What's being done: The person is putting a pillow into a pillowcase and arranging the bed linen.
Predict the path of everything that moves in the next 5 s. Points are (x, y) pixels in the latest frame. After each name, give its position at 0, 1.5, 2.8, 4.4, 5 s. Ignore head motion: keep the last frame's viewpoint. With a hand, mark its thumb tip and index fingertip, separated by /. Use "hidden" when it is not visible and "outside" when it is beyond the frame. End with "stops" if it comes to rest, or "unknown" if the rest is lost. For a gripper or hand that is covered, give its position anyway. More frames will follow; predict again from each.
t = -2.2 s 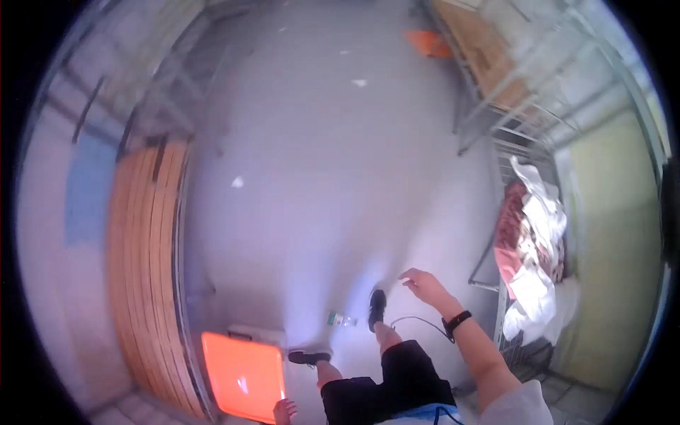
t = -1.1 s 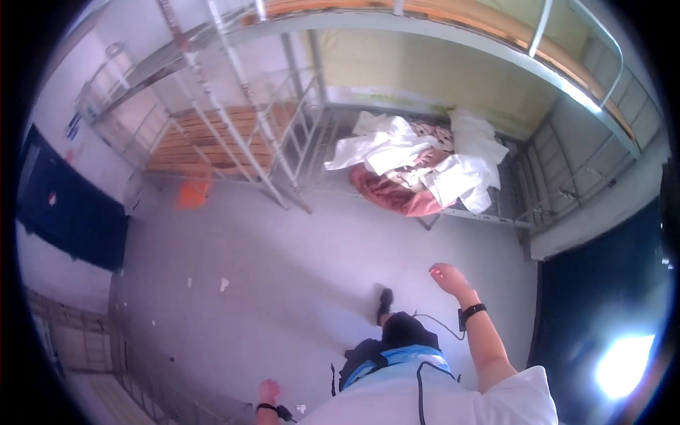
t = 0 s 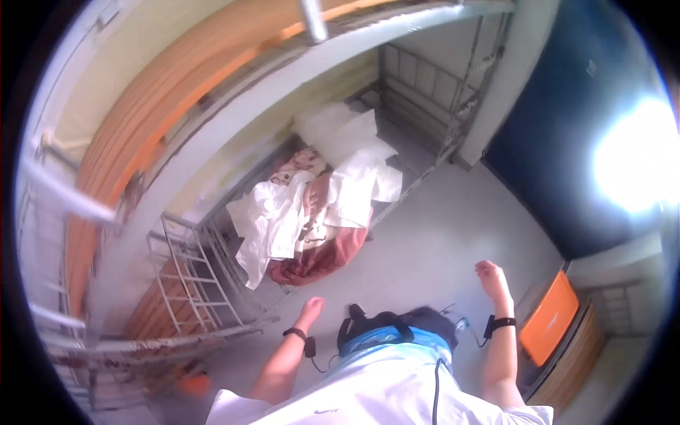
white pillowcase: (359, 189) (359, 193) (360, 151) (324, 207) (324, 199)
left hand: (321, 298)/(323, 298) (343, 187)/(343, 175) (353, 142)/(339, 133) (268, 215)/(257, 205) (275, 232)/(273, 229)
right hand: (481, 266)/(479, 263) (429, 187)/(428, 187) (394, 168)/(397, 169) (383, 159)/(388, 156) (384, 137)/(388, 136)

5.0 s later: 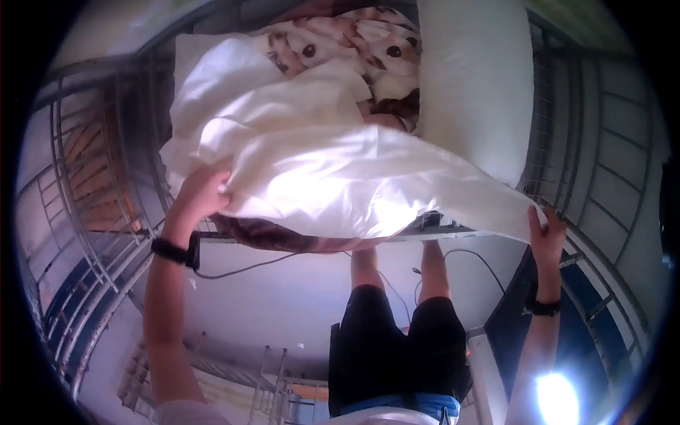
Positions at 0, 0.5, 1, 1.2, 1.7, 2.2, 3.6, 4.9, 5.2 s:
white pillowcase: (351, 181) (330, 161) (355, 112) (349, 113) (355, 121) (356, 149) (358, 136) (328, 145) (330, 140)
white pillow: (475, 85) (475, 85) (475, 85) (475, 85) (475, 85) (475, 85) (600, 186) (516, 157) (512, 155)
left hand: (225, 193)/(223, 178) (113, 186)/(107, 186) (217, 131)/(214, 135) (190, 138)/(192, 137) (207, 174)/(198, 157) (166, 200)/(165, 200) (385, 127)/(382, 125) (396, 171)/(363, 146) (393, 178)/(382, 143)
right hand: (533, 207)/(538, 209) (611, 127)/(623, 126) (501, 150)/(515, 144) (505, 161)/(511, 157) (501, 176)/(498, 176) (505, 205)/(504, 204) (645, 229)/(652, 224) (482, 169)/(497, 142) (465, 139)/(478, 108)

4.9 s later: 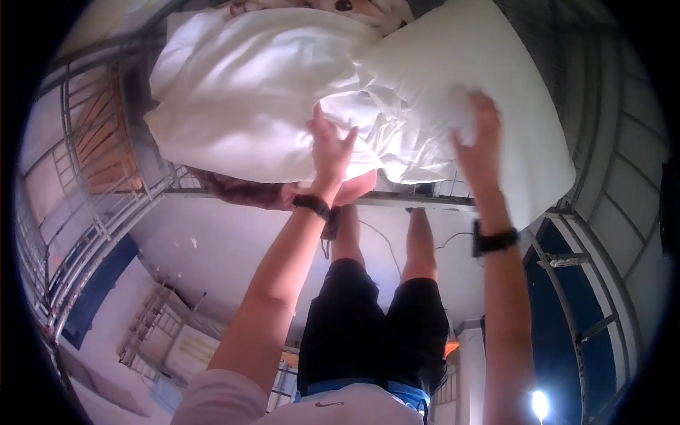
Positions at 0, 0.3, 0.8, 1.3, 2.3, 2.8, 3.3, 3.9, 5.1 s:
white pillowcase: (282, 101) (282, 96) (262, 95) (245, 96) (258, 92) (262, 95) (241, 98) (261, 96) (264, 105)
white pillow: (483, 101) (493, 109) (446, 132) (425, 133) (415, 137) (428, 145) (420, 140) (416, 150) (440, 148)
left hand: (357, 127)/(319, 101) (350, 134)/(339, 97) (363, 176)/(354, 134) (343, 124)/(327, 98) (359, 156)/(353, 143) (422, 83)/(397, 54) (365, 109)/(344, 94) (346, 200)/(332, 193) (353, 214)/(349, 213)
right hand: (456, 127)/(470, 92) (443, 95)/(454, 59) (404, 172)/(396, 156) (368, 157)/(371, 147) (388, 46)/(383, 42) (387, 40)/(391, 41) (469, 50)/(466, 45) (415, 72)/(410, 70) (350, 176)/(344, 164)

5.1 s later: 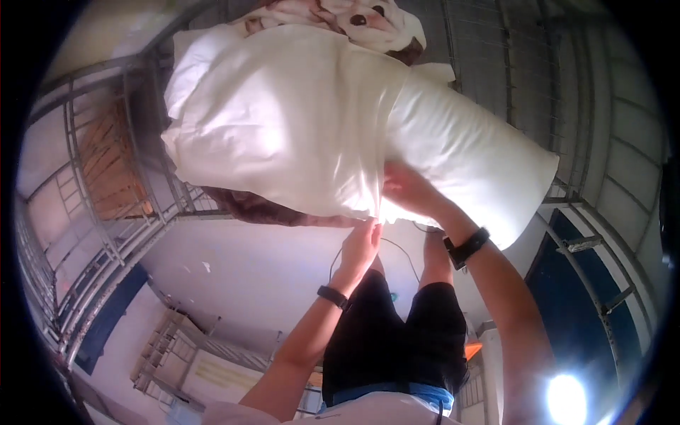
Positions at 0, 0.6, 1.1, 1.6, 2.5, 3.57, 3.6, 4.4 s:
white pillowcase: (285, 122) (323, 114) (302, 132) (298, 120) (282, 132) (288, 113) (297, 111) (279, 222)
white pillow: (462, 154) (467, 180) (456, 165) (468, 160) (439, 158) (258, 256) (260, 254) (261, 342)
left hand: (380, 225)/(375, 224) (388, 209)/(381, 209) (411, 228)/(407, 229) (408, 204)/(398, 214) (393, 191)/(388, 185) (270, 226)/(268, 211) (274, 226)/(272, 212) (285, 278)/(282, 262)
right hand: (381, 187)/(373, 176) (460, 101)/(461, 113) (436, 116)/(442, 128) (501, 133)/(517, 123) (488, 180)/(480, 179) (373, 200)/(390, 177) (377, 184)/(401, 158) (280, 389)/(269, 382)

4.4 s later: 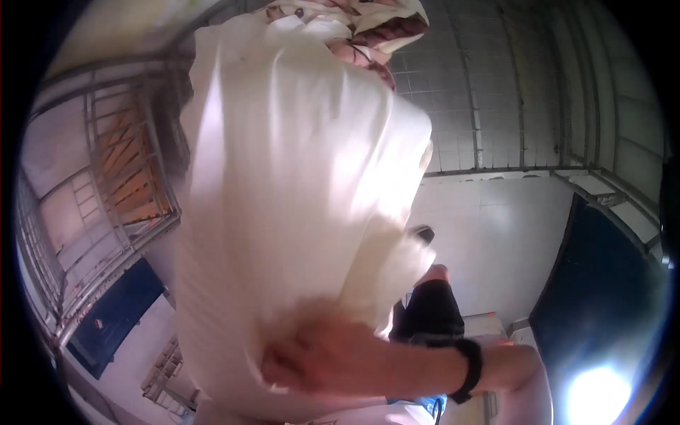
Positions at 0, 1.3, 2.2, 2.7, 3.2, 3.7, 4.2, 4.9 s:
white pillowcase: (303, 181) (407, 324) (394, 330) (401, 363) outside outside outside hidden
white pillow: (276, 319) (326, 352) (339, 374) (346, 383) outside outside outside outside
left hand: (308, 259)/(305, 243) (281, 264)/(290, 243) (280, 317)/(291, 303) (289, 353)/(295, 340) outside outside outside outside
right hand: (293, 367)/(278, 355) (351, 400)/(342, 393) (382, 415)/(385, 407) (408, 403)/(423, 393) (520, 406)/(520, 384) unknown

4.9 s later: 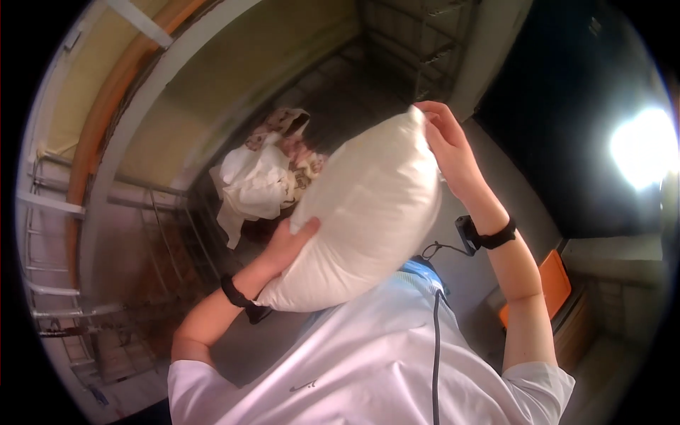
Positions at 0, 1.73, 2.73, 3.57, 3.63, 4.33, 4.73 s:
white pillowcase: hidden (368, 249) (347, 209) (296, 262) (295, 259) (213, 280) (284, 352)
white pillow: (361, 212) (306, 265) (321, 287) (286, 317) (290, 317) (283, 298) (270, 306)
left hand: (318, 220)/(318, 207) (281, 268)/(285, 255) (277, 290)/(281, 286) (247, 331)/(238, 318) (258, 325)/(246, 312) (216, 304)/(232, 301) (217, 316)/(224, 311)
right hand: (425, 119)/(419, 112) (374, 227)/(366, 239) (363, 245)/(368, 244) (253, 235)/(254, 236) (246, 238)/(248, 239) (316, 265)/(317, 256) (299, 289)/(297, 286)

